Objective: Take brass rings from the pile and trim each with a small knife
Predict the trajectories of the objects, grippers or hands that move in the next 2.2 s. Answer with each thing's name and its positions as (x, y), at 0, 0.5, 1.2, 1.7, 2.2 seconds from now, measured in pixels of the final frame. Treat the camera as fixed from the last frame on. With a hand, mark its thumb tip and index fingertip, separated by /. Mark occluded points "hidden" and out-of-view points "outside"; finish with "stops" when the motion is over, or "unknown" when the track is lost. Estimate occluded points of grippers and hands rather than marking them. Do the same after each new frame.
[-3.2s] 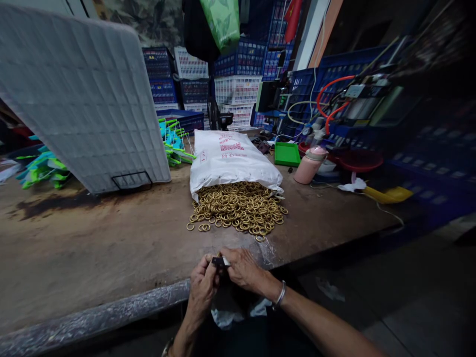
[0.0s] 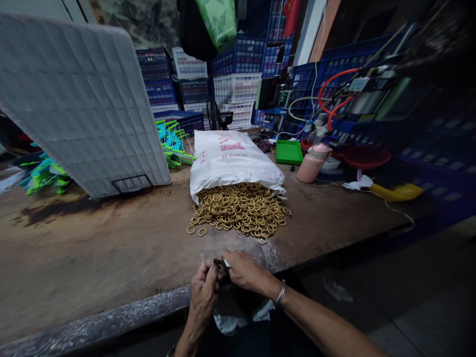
small knife with white handle: (223, 263) (202, 234) (214, 250) (218, 249) (218, 254)
brass ring: (202, 232) (202, 230) (205, 255) stops
left hand: (217, 263)/(218, 275) (204, 264)/(209, 270) (202, 258)/(204, 257) (210, 260)/(212, 263) (208, 258)/(209, 263)
right hand: (232, 267)/(224, 263) (207, 239)/(204, 232) (211, 253)/(209, 252) (211, 252)/(214, 258) (219, 258)/(216, 262)

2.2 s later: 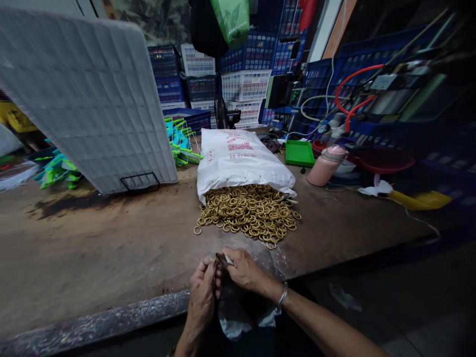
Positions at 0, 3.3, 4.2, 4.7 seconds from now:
small knife with white handle: (225, 258) hidden (248, 269) (248, 265)

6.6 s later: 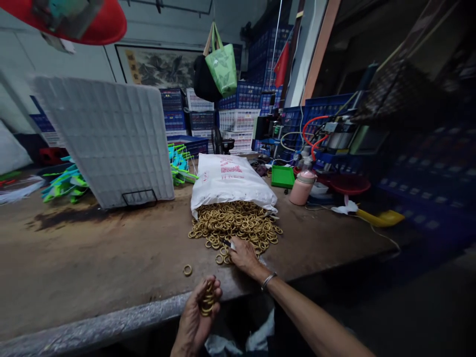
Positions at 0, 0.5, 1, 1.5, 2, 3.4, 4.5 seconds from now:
small knife with white handle: (231, 245) (237, 257) (231, 258) (235, 265) (236, 264) (215, 259) (232, 251)
brass ring: hidden (228, 263) (222, 269) (227, 272) (226, 271) (211, 279) hidden
brass ring: hidden hidden (221, 257) (221, 257) (221, 257) hidden (223, 267)
bunch of brass rings: (207, 300) (212, 293) (211, 281) (215, 282) hidden (208, 298) hidden
left hand: (209, 282)/(212, 279) (215, 272)/(214, 267) (223, 269)/(226, 268) (228, 271)/(228, 277) (224, 270)/(225, 278) (212, 274)/(212, 278) (220, 273)/(225, 266)
right hand: (233, 249)/(232, 248) (230, 260)/(231, 265) (225, 269)/(226, 270) (229, 264)/(234, 273) (232, 267)/(230, 272) (224, 260)/(219, 256) (224, 260)/(230, 264)

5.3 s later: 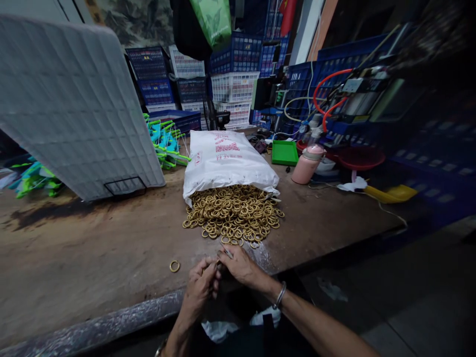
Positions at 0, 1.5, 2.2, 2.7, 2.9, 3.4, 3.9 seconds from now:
small knife with white handle: (227, 252) (226, 245) (223, 242) (229, 245) (228, 246) (225, 252) (226, 251)
left hand: (218, 261)/(218, 264) (239, 303)/(238, 311) (237, 301)/(239, 301) (216, 269)/(213, 256) (217, 267)/(220, 260) (216, 267)/(217, 267) (214, 265)/(217, 271)
right hand: (219, 253)/(222, 263) (232, 248)/(228, 242) (229, 245)/(226, 243) (224, 257)/(225, 259) (223, 264)/(226, 264) (219, 256)/(222, 264) (220, 253)/(220, 263)

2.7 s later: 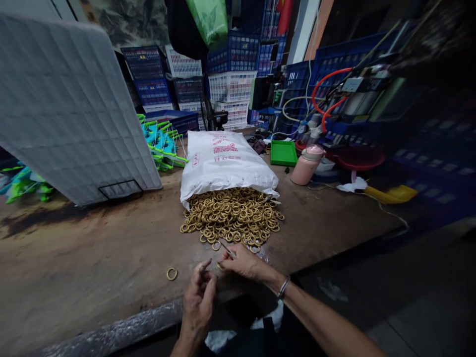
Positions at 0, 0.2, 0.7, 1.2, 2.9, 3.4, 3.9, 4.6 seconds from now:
small knife with white handle: (228, 251) (227, 253) (224, 259) (225, 258) (183, 263) (220, 248) (223, 259) (224, 268)
brass ring: (172, 274) (172, 274) (172, 274) (172, 274) hidden (209, 258) (215, 264) (216, 270)
left hand: (215, 278)/(212, 264) (216, 276)/(219, 268) (214, 275)/(216, 275) (213, 274)/(216, 280) unknown
right hand: (223, 265)/(225, 266) (222, 272)/(225, 272) (218, 263)/(221, 272) (219, 260)/(219, 271) (190, 268)/(187, 259) (211, 254)/(213, 255) (218, 261)/(221, 266) (227, 270)/(222, 272)

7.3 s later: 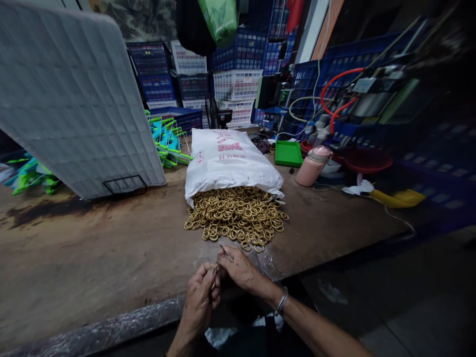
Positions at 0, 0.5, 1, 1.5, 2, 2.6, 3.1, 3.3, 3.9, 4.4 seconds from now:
small knife with white handle: (226, 254) (222, 267) (212, 238) (220, 236) (221, 250) (220, 252) (218, 260) (215, 261) (212, 258) (203, 242)
brass ring: (217, 267) (215, 272) (201, 284) hidden hidden hidden hidden hidden hidden hidden
brass ring: hidden hidden hidden (214, 240) (213, 257) (212, 262) (209, 262) (207, 263) (204, 268) (193, 274)
bunch of brass rings: hidden hidden (198, 299) (196, 289) hidden hidden hidden hidden hidden (190, 292)
left hand: (216, 267)/(216, 275) (215, 268)/(214, 277) (199, 271)/(205, 277) (198, 268)/(200, 271) (209, 255)/(210, 256) (211, 261)/(211, 266) (208, 259)/(208, 264) (207, 259)/(206, 264) (204, 269)/(205, 279) (191, 268)/(196, 265)
right hand: (220, 256)/(222, 264) (232, 274)/(223, 269) (219, 241)/(216, 235) (221, 238)/(217, 237) (214, 252)/(216, 259) (213, 253)/(215, 259) (224, 265)/(215, 262) (223, 268)/(214, 262) (223, 263)/(216, 257) (212, 244)/(207, 234)

